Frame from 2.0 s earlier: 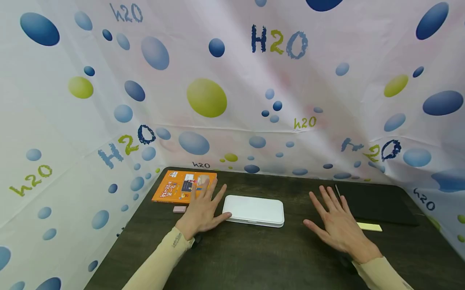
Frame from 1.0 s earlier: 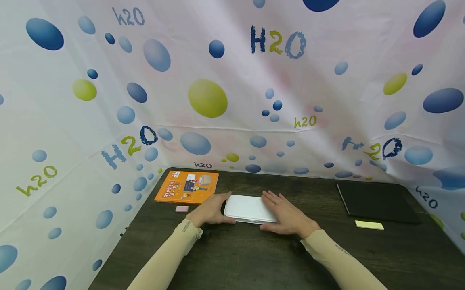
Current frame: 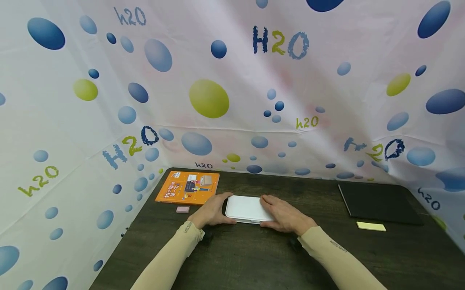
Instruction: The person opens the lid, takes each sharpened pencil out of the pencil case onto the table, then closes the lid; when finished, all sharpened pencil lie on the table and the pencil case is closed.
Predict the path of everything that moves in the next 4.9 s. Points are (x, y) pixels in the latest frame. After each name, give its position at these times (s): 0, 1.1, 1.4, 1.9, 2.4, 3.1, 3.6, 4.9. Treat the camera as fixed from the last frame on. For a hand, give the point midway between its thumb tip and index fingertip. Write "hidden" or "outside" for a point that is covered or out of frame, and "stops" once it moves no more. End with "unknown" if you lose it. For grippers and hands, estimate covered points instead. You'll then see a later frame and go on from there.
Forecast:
white pencil case lid: (254, 207) (256, 200) (258, 197) (258, 188) stops
right hand: (260, 212) (275, 203) (276, 199) (282, 182) stops

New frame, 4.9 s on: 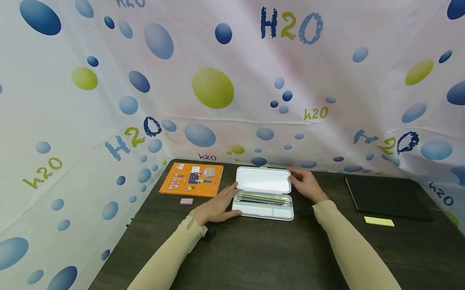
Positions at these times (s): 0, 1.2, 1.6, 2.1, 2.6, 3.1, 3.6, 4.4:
right hand: (288, 173) (287, 189) (284, 197) (279, 202) (278, 203) (278, 204) (279, 204) (285, 200)

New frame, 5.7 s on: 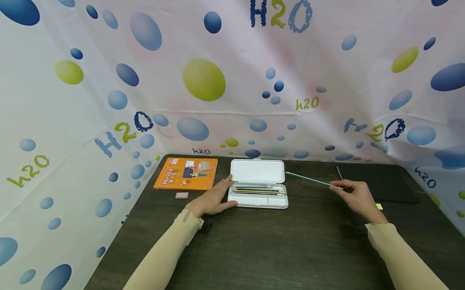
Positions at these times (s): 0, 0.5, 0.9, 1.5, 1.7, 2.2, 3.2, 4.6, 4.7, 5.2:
right hand: (331, 187) (331, 186) (326, 191) (327, 193) (325, 193) (316, 184) (281, 191) (276, 197) stops

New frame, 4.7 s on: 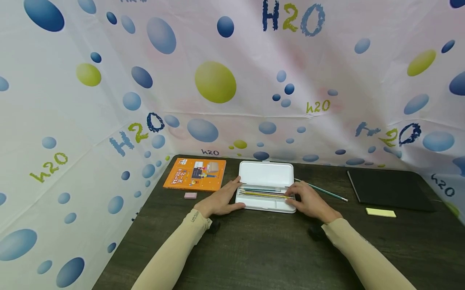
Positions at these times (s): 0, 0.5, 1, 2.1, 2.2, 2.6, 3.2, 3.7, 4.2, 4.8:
yellow pencil: (267, 194) (267, 194) (271, 192) (309, 184) (314, 184) (326, 186) (321, 191) (320, 194) stops
right hand: (285, 200) (285, 199) (288, 197) (330, 192) (334, 193) (348, 196) (341, 200) (337, 204) (335, 204) (320, 196)

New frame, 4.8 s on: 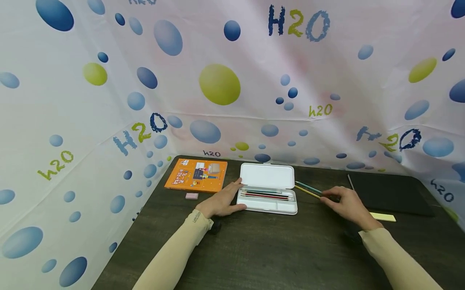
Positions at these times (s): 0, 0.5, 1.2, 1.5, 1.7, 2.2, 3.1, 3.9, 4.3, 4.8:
black and silver pencil: (267, 194) (267, 194) (267, 194) (267, 194) (267, 195) (267, 196) (269, 192) (322, 195) (321, 199) (321, 201)
right hand: (321, 198) (302, 194) (282, 196) (281, 198) (281, 199) (282, 201) (287, 197) (344, 207) (340, 210) (336, 212)

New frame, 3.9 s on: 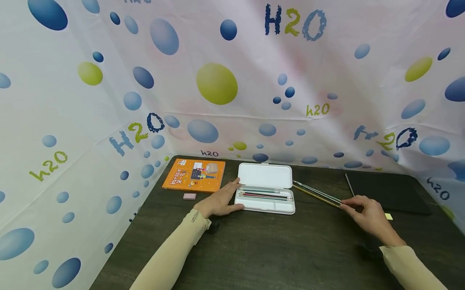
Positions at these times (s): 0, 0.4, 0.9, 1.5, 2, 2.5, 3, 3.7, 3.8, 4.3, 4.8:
right hand: (341, 206) (337, 209) (333, 211) (332, 208) (324, 203) (299, 196) (285, 193) (275, 196) (276, 196) (277, 199) (277, 200)

